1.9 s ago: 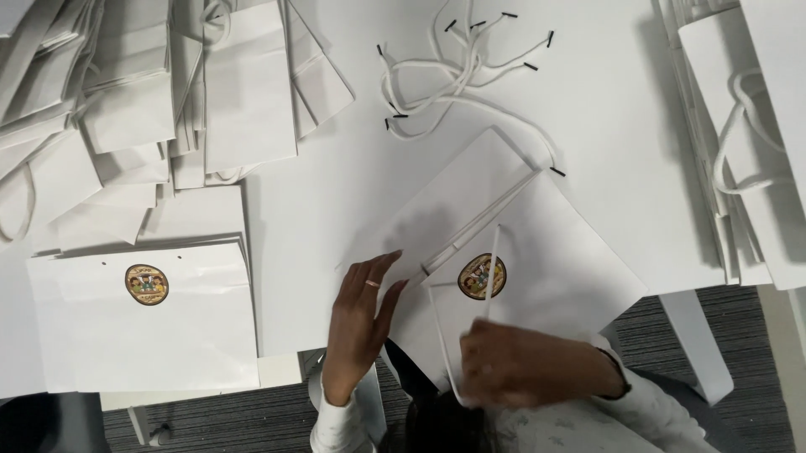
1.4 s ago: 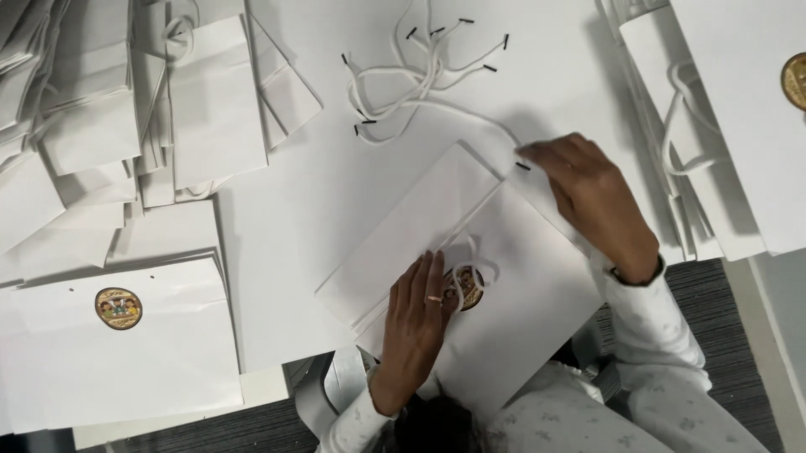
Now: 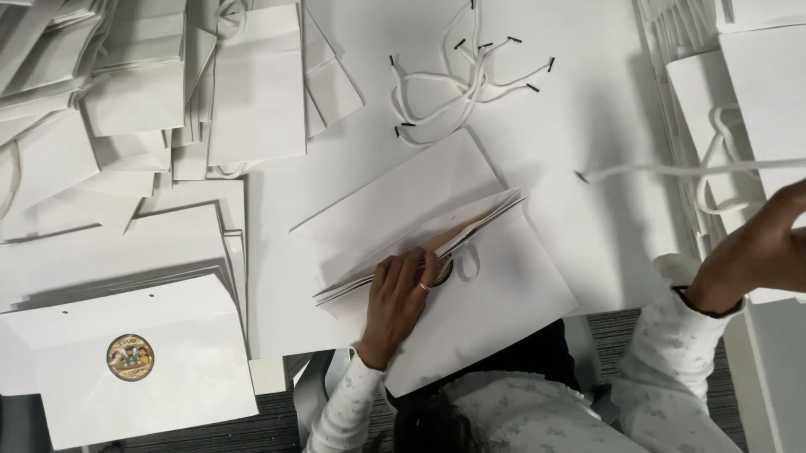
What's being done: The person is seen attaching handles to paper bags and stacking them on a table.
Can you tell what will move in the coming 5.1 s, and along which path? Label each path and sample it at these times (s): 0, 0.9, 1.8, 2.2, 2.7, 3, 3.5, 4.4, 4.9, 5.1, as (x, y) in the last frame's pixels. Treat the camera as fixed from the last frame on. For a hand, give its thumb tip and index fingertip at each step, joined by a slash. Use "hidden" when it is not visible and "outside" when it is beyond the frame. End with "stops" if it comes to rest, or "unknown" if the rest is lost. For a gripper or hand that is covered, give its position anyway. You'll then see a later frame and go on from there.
white cord handle with black tips: (699, 170) (555, 201) (554, 202) (560, 201) (519, 202) (511, 203) (619, 170) (449, 184) stops
left hand: (423, 270)/(431, 251) (432, 268)/(438, 271) (430, 267)/(439, 271) (432, 268)/(440, 269) (431, 269)/(440, 268) (430, 269)/(439, 268) (430, 265)/(440, 268) (444, 271)/(442, 271) stops
right hand: (794, 170)/(786, 167) (468, 206)/(464, 189) (467, 217)/(460, 207) (475, 231)/(466, 230) (495, 216)/(491, 208) (497, 217)/(484, 201) (719, 137)/(712, 145) (398, 224)/(394, 223) (389, 249)/(389, 255) (390, 252)/(383, 259)

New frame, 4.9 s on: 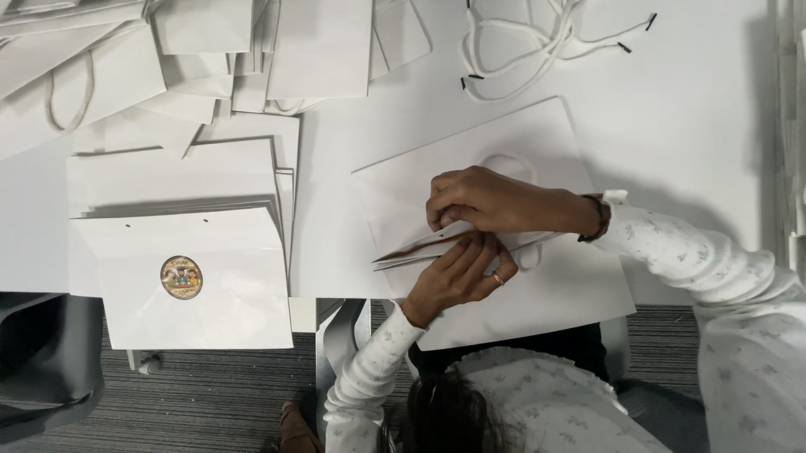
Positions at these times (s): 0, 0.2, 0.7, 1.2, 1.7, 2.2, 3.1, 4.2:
white paper bag with round logo: (491, 230) (492, 230) (495, 231) (495, 228) (496, 230) (498, 234) (525, 233) outside
white cord handle with black tips: (514, 161) (514, 163) (514, 161) (505, 275) (462, 237) (574, 147) (466, 146) (466, 146)
left hand: (499, 251)/(496, 253) (497, 248)/(497, 251) (492, 246)/(498, 250) (495, 255)/(503, 245) (492, 250)/(493, 255) (496, 247)/(495, 250) (480, 236)/(472, 199) (450, 250)/(453, 244)
right hand: (444, 222)/(443, 228) (446, 225)/(437, 232) (454, 239)/(441, 240) (577, 334)/(573, 327) (444, 239)/(433, 236) (594, 126)/(599, 116) (581, 235)/(599, 224) outside

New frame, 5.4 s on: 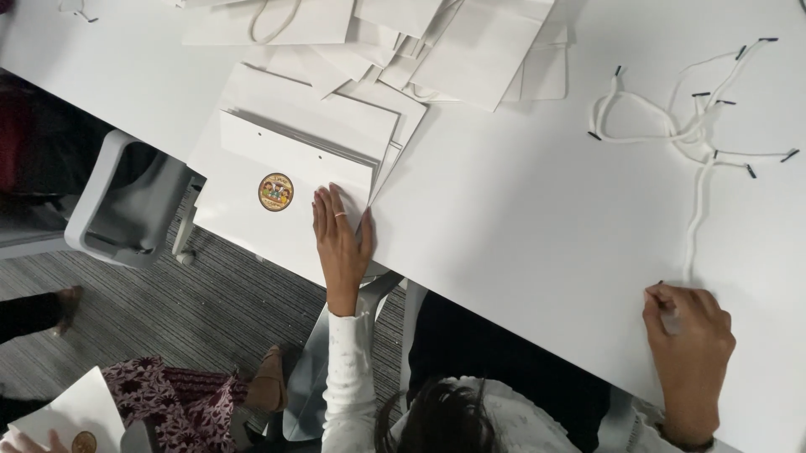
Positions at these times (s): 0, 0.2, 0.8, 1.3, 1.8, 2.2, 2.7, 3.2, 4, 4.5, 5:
white paper bag with round logo: (290, 174) (318, 192) (519, 273) (540, 271) (539, 266) (535, 264) (536, 265) (535, 267) (537, 272) (538, 273) (542, 285)
white cord handle with black tips: (696, 216) (688, 221) (727, 255) (748, 225) (705, 217) (696, 222) (703, 226) (706, 229) (701, 244) (705, 327) (772, 420)
left hand: (369, 213)/(333, 187) (410, 236)/(374, 203) (588, 361)/(600, 320) (534, 259)/(543, 231) (520, 259)/(535, 242) (523, 259)/(530, 242) (525, 257)/(529, 240) (525, 256)/(528, 240) (525, 254)/(528, 237) (525, 251)/(526, 234) (497, 245)/(497, 237)
right hand: (646, 298)/(654, 297) (652, 299)/(662, 299) (721, 325)/(740, 325) (631, 264)/(622, 253) (615, 272)/(602, 269) (616, 272)/(597, 270) (609, 274)/(595, 271) (606, 269)/(602, 256) (595, 282)/(591, 280) (736, 365)/(741, 363) outside

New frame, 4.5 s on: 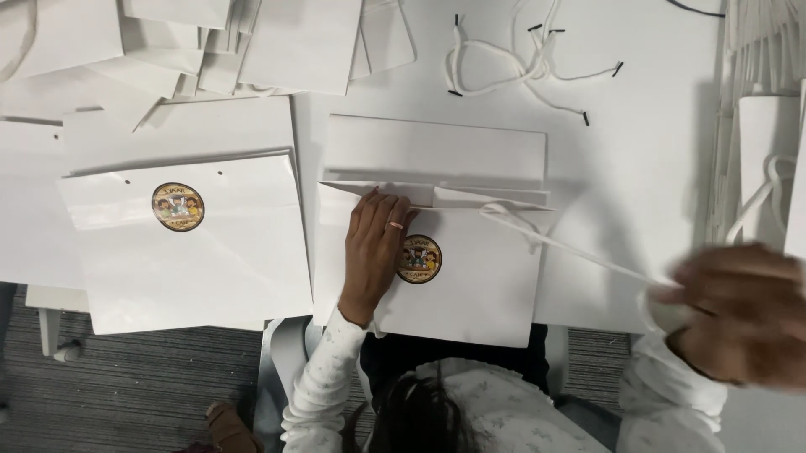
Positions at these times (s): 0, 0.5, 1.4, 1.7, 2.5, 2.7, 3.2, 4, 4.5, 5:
white paper bag with round logo: (432, 230) (441, 243) (485, 263) (485, 258) (467, 227) (455, 220) (458, 220) (454, 231) stops
white cord handle with black tips: (592, 258) (654, 271) (549, 255) (550, 254) (568, 239) (549, 266) stops
white cord handle with black tips: (538, 96) (538, 96) (538, 96) (538, 96) (538, 96) (538, 96) (552, 98) (523, 146) (516, 151) (513, 151)
left hand: (411, 213)/(405, 197) (380, 222)/(376, 215) (420, 272)/(436, 261) (426, 278)/(432, 269) (386, 241)/(398, 217) (423, 229)/(419, 186) (469, 223)/(471, 174) (448, 250)/(467, 230) stops
right hand: (620, 252)/(624, 251) (782, 315)/(789, 317) (439, 286)/(440, 279) (433, 284)/(452, 284) (572, 223)/(567, 202) (602, 121)/(606, 99) (589, 141)/(587, 127) (524, 215)/(527, 206) (514, 226)/(518, 218) (512, 224)/(518, 216)

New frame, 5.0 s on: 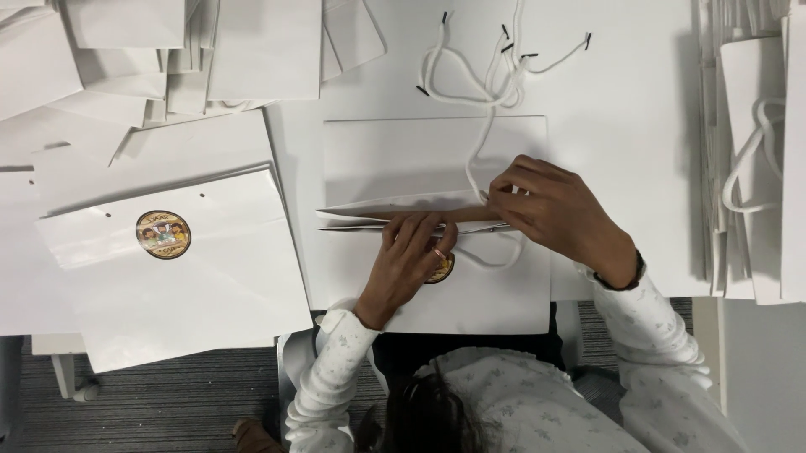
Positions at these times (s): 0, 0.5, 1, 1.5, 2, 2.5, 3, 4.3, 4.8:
white cord handle with black tips: (482, 138) (483, 137) (485, 151) (516, 188) (650, 195) (485, 169) (477, 158) (446, 167) (408, 169)
left hand: (437, 245)/(451, 225) (438, 244)/(452, 225) (436, 244)/(451, 226) (435, 243)/(448, 223) (436, 242)/(451, 226) (439, 245)/(442, 237) (437, 244)/(440, 236) (415, 247)/(419, 238) (426, 241)/(437, 226)
right hand: (494, 212)/(498, 203) (493, 205)/(496, 200) (503, 212)/(494, 204) (624, 113)/(644, 106) (691, 92)/(709, 82) (402, 213)/(389, 209) (408, 220)/(396, 216) (379, 225)/(358, 221) (407, 177)/(400, 166)

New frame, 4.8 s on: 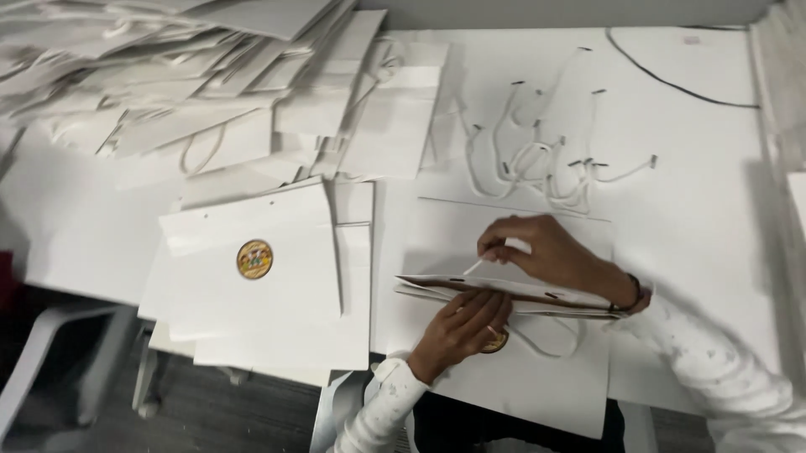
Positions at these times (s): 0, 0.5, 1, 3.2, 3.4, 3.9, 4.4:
white paper bag with round logo: (506, 315) (515, 298) (636, 274) hidden hidden hidden hidden
white paper bag with round logo: (252, 252) (252, 252) (252, 252) (411, 303) (442, 324) (452, 327) (469, 329)
white cord handle with black tips: (491, 255) (532, 313) (532, 313) hidden hidden hidden hidden
white cord handle with black tips: hidden hidden hidden (725, 281) (697, 290) (592, 324) (594, 327)
left hand: (498, 317)/(509, 305) (506, 325)/(515, 310) (468, 323)/(475, 318) (511, 379)/(539, 349) (463, 314)/(471, 282) (450, 311)/(449, 303) (476, 327)/(470, 321)
right hand: (491, 258)/(487, 249) (637, 314)/(675, 240) (767, 368)/(805, 363) outside/(801, 334) (779, 308)/(783, 297) (519, 349)/(525, 343) (512, 344)/(518, 340)

